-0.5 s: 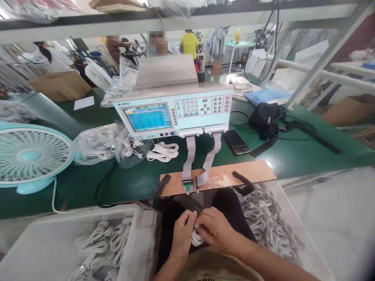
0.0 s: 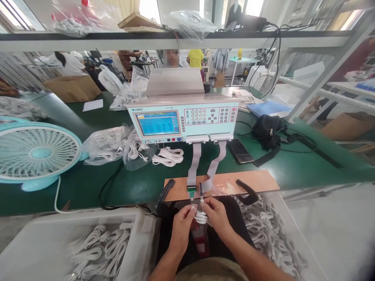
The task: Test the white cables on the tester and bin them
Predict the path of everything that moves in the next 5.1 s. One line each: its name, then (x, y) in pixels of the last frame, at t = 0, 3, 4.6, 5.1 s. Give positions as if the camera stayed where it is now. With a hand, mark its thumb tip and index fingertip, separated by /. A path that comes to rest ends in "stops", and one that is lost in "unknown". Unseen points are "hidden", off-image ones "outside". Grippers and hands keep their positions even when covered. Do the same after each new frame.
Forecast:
left hand: (197, 208)/(198, 208) (184, 174)/(191, 178) (195, 204)/(197, 206) (193, 203)/(196, 209)

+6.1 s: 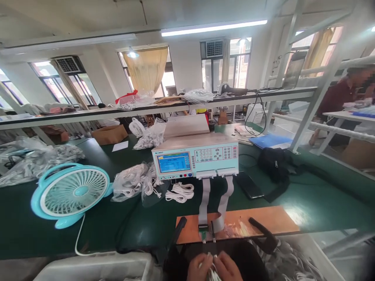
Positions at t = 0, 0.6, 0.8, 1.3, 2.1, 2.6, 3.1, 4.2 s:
coiled white cable: hidden outside outside (219, 272) outside (220, 269) (221, 271) (219, 267)
coiled white cable: hidden hidden hidden hidden outside outside outside (205, 280)
right hand: (216, 256)/(218, 267) outside outside outside outside/(213, 278) (217, 248)/(216, 257) (216, 246)/(216, 257) (215, 243)/(214, 250)

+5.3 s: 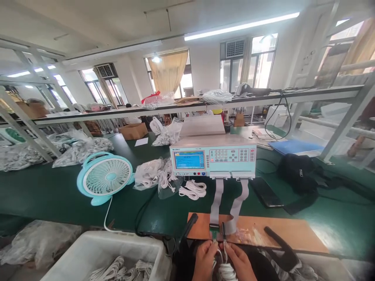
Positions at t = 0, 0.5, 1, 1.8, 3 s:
coiled white cable: (226, 271) (228, 270) outside hidden hidden
coiled white cable: hidden hidden hidden outside (227, 265)
right hand: (226, 245)/(221, 248) (225, 243)/(224, 250) outside outside/(255, 273) (227, 246)/(227, 256)

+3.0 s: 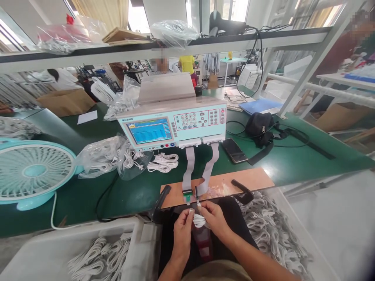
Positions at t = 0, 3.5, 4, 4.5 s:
coiled white cable: (199, 220) (200, 221) (265, 221) hidden
coiled white cable: hidden (189, 235) (202, 247) (210, 247)
left hand: (194, 212)/(196, 213) (191, 210)/(188, 207) (204, 217)/(204, 224) unknown
right hand: (198, 207)/(199, 214) (197, 204)/(201, 212) (263, 209)/(264, 214) (216, 262)/(202, 249)

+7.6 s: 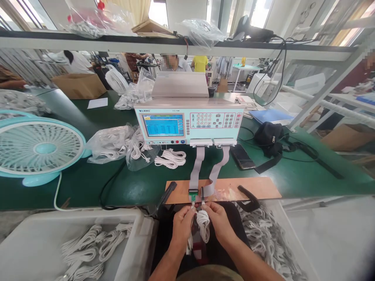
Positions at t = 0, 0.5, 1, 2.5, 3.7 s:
coiled white cable: (190, 244) hidden hidden (220, 238) (203, 222)
left hand: (196, 208)/(197, 215) (196, 205)/(198, 214) (197, 202)/(197, 212) (216, 264)/(224, 252) (199, 212)/(199, 214)
right hand: (203, 206)/(203, 211) (203, 206)/(199, 210) (203, 206)/(200, 211) (220, 236)/(213, 237) (204, 207)/(204, 215)

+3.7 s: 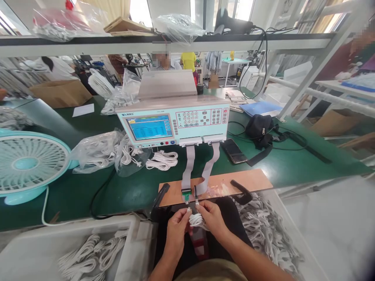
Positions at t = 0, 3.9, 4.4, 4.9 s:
coiled white cable: hidden (207, 223) (234, 242) (219, 236)
coiled white cable: hidden (202, 243) (207, 247) (200, 264)
left hand: (192, 211)/(193, 212) (204, 244)/(205, 227) (211, 246)/(214, 228) (212, 234)/(211, 235)
right hand: (196, 205)/(198, 213) (268, 210)/(269, 213) (237, 224)/(229, 221) (221, 242)/(216, 228)

